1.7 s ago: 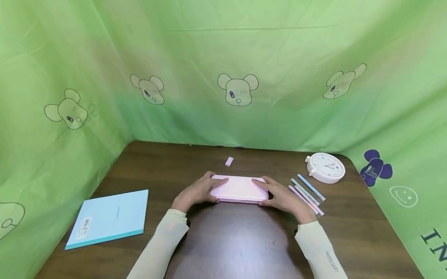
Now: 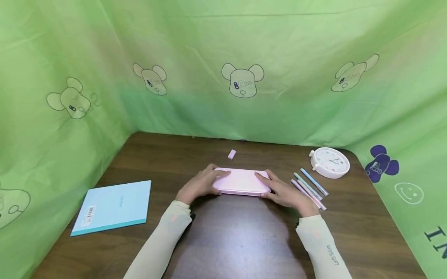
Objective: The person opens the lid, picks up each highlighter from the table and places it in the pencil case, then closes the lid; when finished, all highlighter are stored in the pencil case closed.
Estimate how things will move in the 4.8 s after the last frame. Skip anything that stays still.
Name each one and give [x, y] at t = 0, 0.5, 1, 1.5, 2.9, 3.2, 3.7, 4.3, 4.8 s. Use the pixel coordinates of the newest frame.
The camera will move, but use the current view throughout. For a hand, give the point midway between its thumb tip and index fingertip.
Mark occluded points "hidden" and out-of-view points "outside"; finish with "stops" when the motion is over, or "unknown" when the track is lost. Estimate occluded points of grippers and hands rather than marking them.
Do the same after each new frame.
left hand: [228, 184] [228, 185] [228, 184] [227, 183] [225, 179] [222, 173] stops
right hand: [262, 184] [263, 185] [263, 184] [264, 181] [272, 166] [273, 163] [275, 162] [274, 162] [310, 167]

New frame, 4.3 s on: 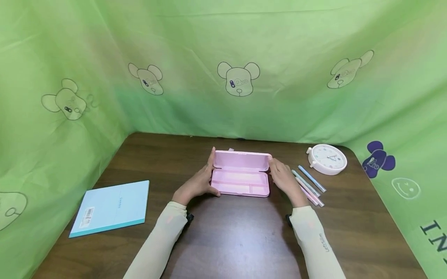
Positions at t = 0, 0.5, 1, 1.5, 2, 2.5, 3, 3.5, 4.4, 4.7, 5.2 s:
blue highlighter: [312, 178] [312, 178] [312, 178] [312, 178] [311, 178] [311, 177] [301, 173] [281, 176] [243, 177] [235, 177] [229, 179]
right hand: [272, 160] [307, 164] [324, 181] [324, 184] [324, 184] [325, 182] [316, 179] [294, 179] [255, 180] [246, 179] [240, 181]

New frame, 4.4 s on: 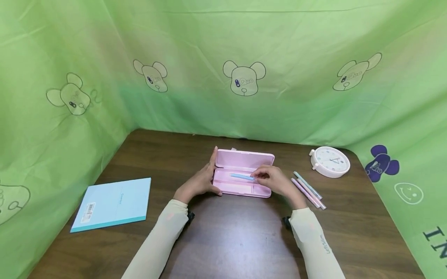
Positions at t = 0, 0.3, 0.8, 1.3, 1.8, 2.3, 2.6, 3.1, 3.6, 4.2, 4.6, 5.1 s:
blue highlighter: [246, 177] [237, 177] [231, 179] stops
green highlighter: [308, 184] [308, 184] [308, 184] [308, 184] [308, 184] [308, 184] [308, 184] [308, 184] [308, 184] [307, 183] [307, 182] [300, 177]
right hand: [258, 180] [248, 179] [242, 181] [241, 181] [242, 175] [266, 176] [288, 180] [321, 187] [324, 193] [324, 192] [324, 191] [316, 185]

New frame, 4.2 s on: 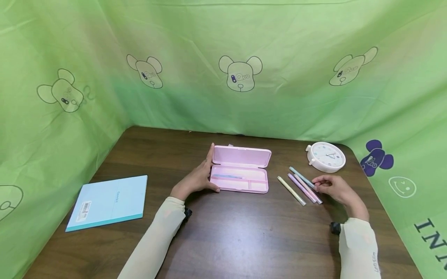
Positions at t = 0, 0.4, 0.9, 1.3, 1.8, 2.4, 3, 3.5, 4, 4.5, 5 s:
green highlighter: [304, 179] [304, 178] [297, 173] [282, 173] [260, 175] [240, 171] [229, 171] stops
right hand: [320, 188] [320, 187] [313, 180] [298, 179] [274, 178] [255, 175] [244, 173] [243, 173] [248, 169] [278, 175] [311, 187]

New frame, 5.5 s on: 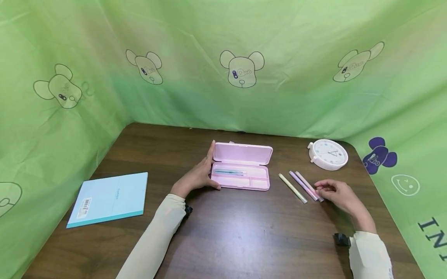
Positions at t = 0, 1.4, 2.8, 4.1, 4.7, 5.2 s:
pink highlighter: [309, 186] [309, 183] [244, 167] [228, 165] stops
right hand: [323, 191] [321, 190] [260, 172] [240, 170] [240, 166] [262, 170]

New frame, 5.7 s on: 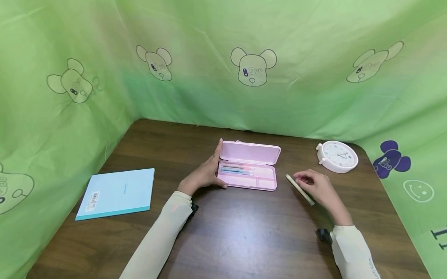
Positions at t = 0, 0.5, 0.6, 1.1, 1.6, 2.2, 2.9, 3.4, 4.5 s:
purple highlighter: [312, 187] [312, 187] [312, 187] [311, 186] [310, 186] [309, 185] [293, 178] [270, 172] [237, 169]
right hand: [300, 180] [324, 194] [325, 194] [325, 196] [325, 196] [322, 194] [308, 186] [285, 177] [252, 173]

